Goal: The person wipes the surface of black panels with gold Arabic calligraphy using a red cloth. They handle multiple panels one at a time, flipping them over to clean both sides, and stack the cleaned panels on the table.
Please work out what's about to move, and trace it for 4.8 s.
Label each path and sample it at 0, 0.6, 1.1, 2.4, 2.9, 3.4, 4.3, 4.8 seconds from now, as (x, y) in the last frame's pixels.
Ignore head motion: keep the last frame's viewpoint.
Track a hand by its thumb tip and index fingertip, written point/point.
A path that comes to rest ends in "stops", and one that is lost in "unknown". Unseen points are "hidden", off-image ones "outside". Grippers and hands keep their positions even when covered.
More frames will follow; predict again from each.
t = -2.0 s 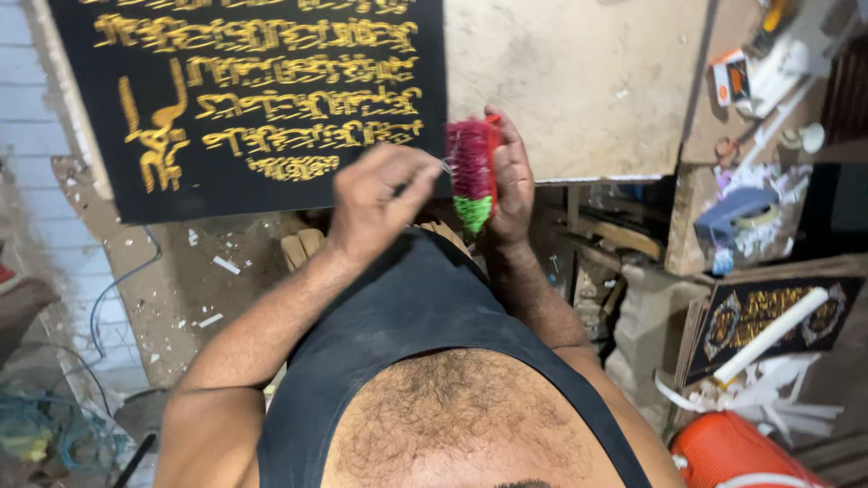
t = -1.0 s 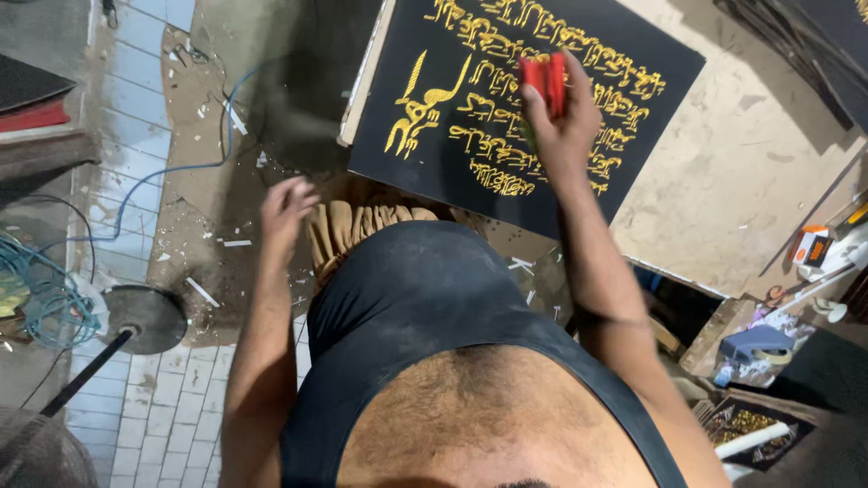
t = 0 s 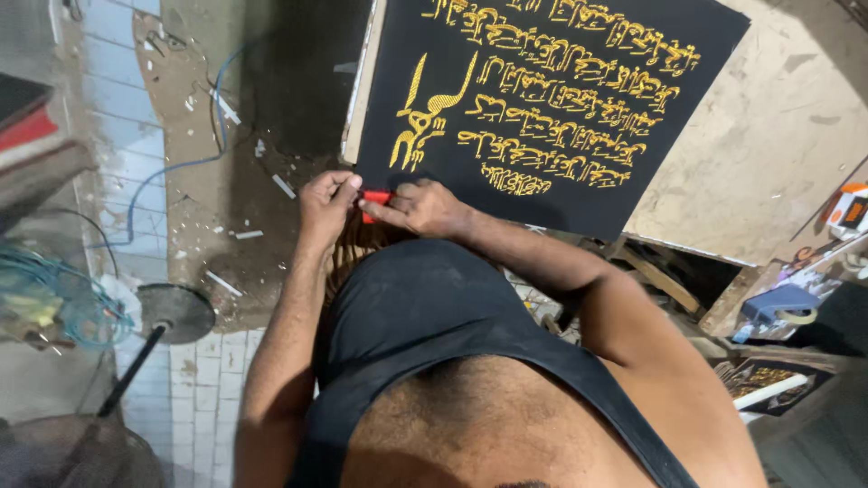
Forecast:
red scrub brush with purple and green bristles: (377, 205) (384, 238) (380, 205) (508, 111) (673, 38) outside outside (578, 42)
left hand: (355, 180)/(358, 178) (356, 173)/(359, 176) (347, 173)/(345, 175) (397, 61)/(374, 20) (404, 63)/(385, 15) (407, 59)/(389, 10) (406, 60)/(391, 14) (402, 63)/(385, 20)
right hand: (392, 198)/(375, 187) (399, 222)/(372, 213) (400, 201)/(393, 196) (511, 134)/(523, 112) (665, 16)/(654, 32) outside outside (564, 62)/(575, 56)

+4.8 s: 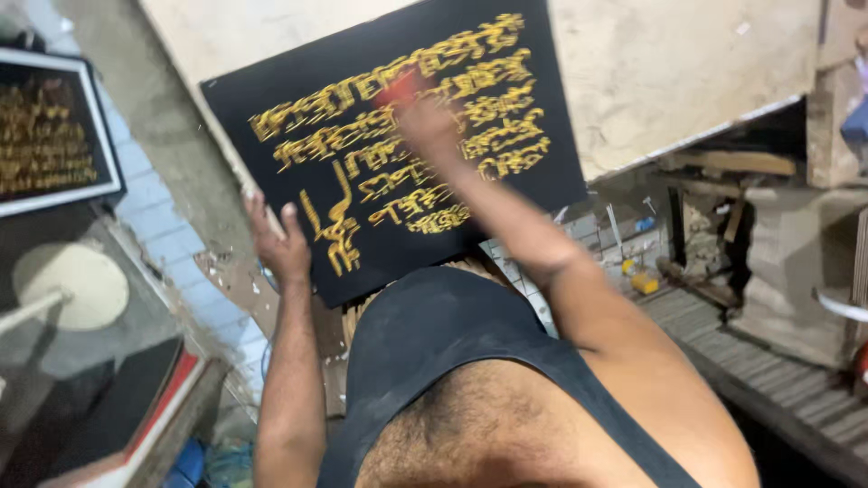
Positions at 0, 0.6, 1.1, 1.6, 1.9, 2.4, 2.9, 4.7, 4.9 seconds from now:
red scrub brush with purple and green bristles: (399, 89) (736, 204) (634, 273) (674, 269) (644, 286) (643, 299) (653, 122) (272, 141) (317, 320)
black panel with several lines of gold calligraphy: (396, 142) (396, 142) (391, 138) (540, 63) outside hidden hidden hidden hidden
black panel with gold calligraphy and ornate border: hidden hidden hidden (556, 237) (556, 237) (439, 159) (404, 159) (403, 146) (403, 146)
left hand: (286, 206)/(254, 192) (291, 219)/(266, 214) (291, 234)/(261, 246) (355, 268)/(348, 261) outside (302, 182)/(277, 177) (267, 195)/(243, 173) stops
right hand: (401, 110)/(406, 99) (714, 192)/(745, 189) (624, 271)/(636, 268) (665, 263)/(680, 259) (635, 281)/(647, 274) (633, 286)/(642, 290) (635, 124)/(668, 101) (289, 182)/(275, 150) (333, 311)/(311, 312)

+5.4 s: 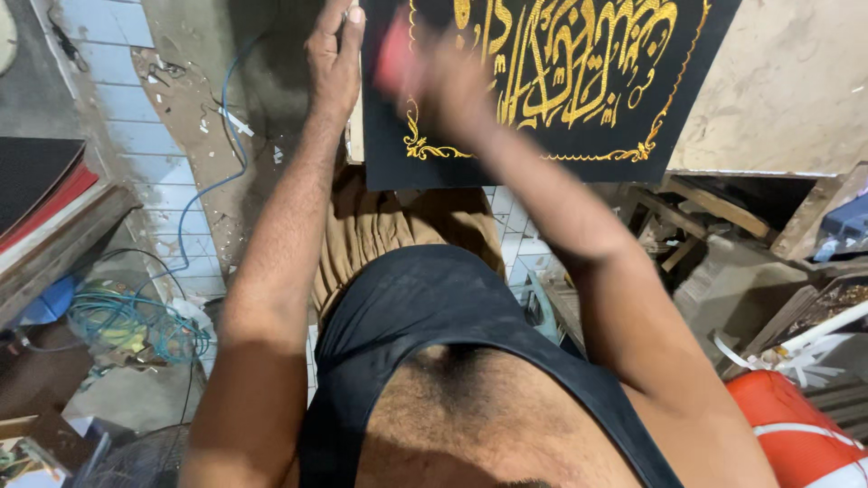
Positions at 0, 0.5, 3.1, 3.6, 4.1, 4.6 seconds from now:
red scrub brush with purple and green bristles: (395, 57) (403, 156) hidden outside (360, 48) (386, 206)
left hand: (355, 13)/outside outside outside outside outside outside
right hand: (402, 118)/(408, 101) (409, 177)/(420, 139) unknown

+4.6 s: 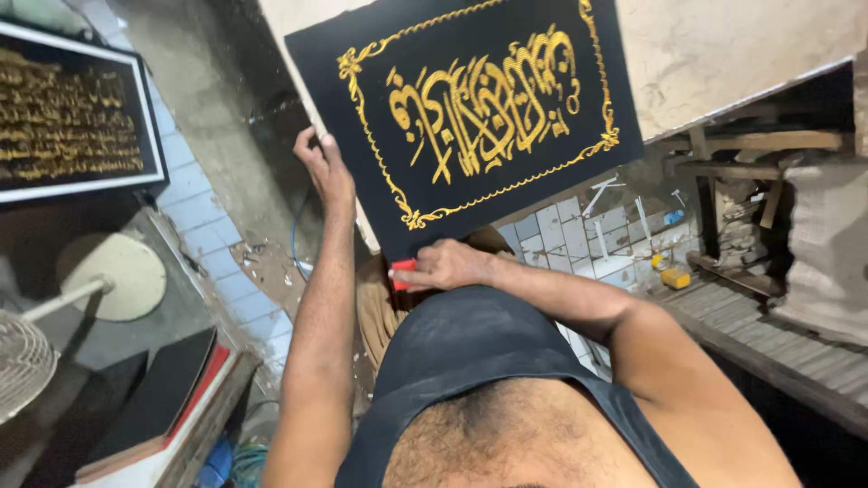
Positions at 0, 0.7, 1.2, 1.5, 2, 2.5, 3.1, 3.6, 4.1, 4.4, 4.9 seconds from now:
red scrub brush with purple and green bristles: (404, 274) (745, 172) (662, 271) (689, 252) (697, 254) (749, 224) outside outside stops
black panel with gold calligraphy and ornate border: (472, 111) (472, 111) (462, 102) (504, 84) outside outside outside outside outside outside hidden
left hand: (326, 137)/(312, 128) (362, 178)/(360, 188) (492, 198)/(485, 198) (592, 160)/(557, 146) outside (750, 3)/(731, 13) outside (734, 92)/(706, 97) (741, 86)/(715, 89) (783, 40)/(757, 42) outside
right hand: (414, 276)/(391, 270) (749, 170)/(774, 165) (671, 268)/(678, 265) (702, 240)/(709, 237) (706, 244)/(707, 246) (768, 204)/(789, 207) outside outside outside outside (863, 90)/outside

